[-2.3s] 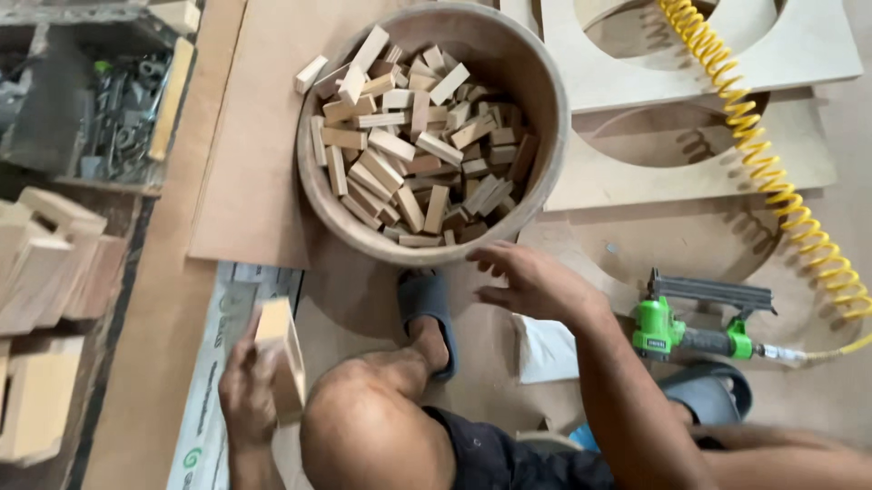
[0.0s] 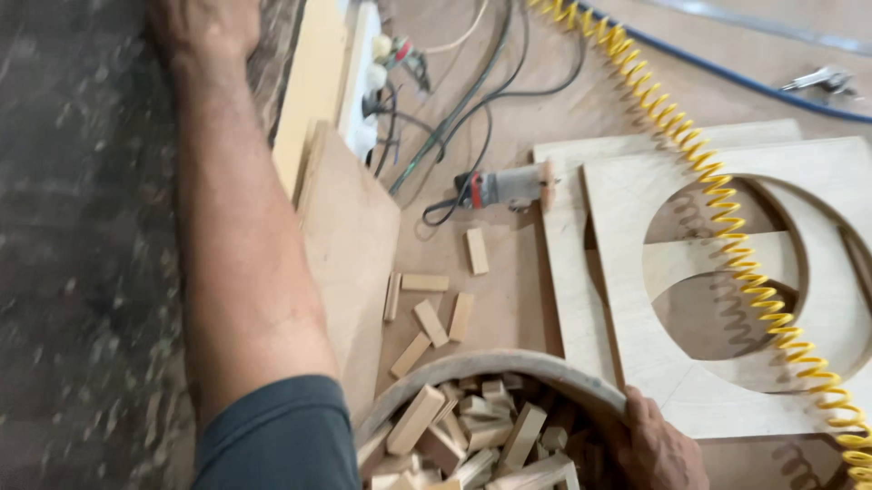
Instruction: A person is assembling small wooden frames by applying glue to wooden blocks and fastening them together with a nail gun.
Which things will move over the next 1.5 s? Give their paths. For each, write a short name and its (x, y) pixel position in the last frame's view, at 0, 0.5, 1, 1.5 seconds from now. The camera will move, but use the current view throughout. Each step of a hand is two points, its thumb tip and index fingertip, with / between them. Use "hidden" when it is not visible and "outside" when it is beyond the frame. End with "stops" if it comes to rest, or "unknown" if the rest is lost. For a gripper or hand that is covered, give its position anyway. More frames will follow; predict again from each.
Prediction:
right hand: (598, 422)/(624, 388) (617, 431)/(625, 395) outside/(713, 451) outside

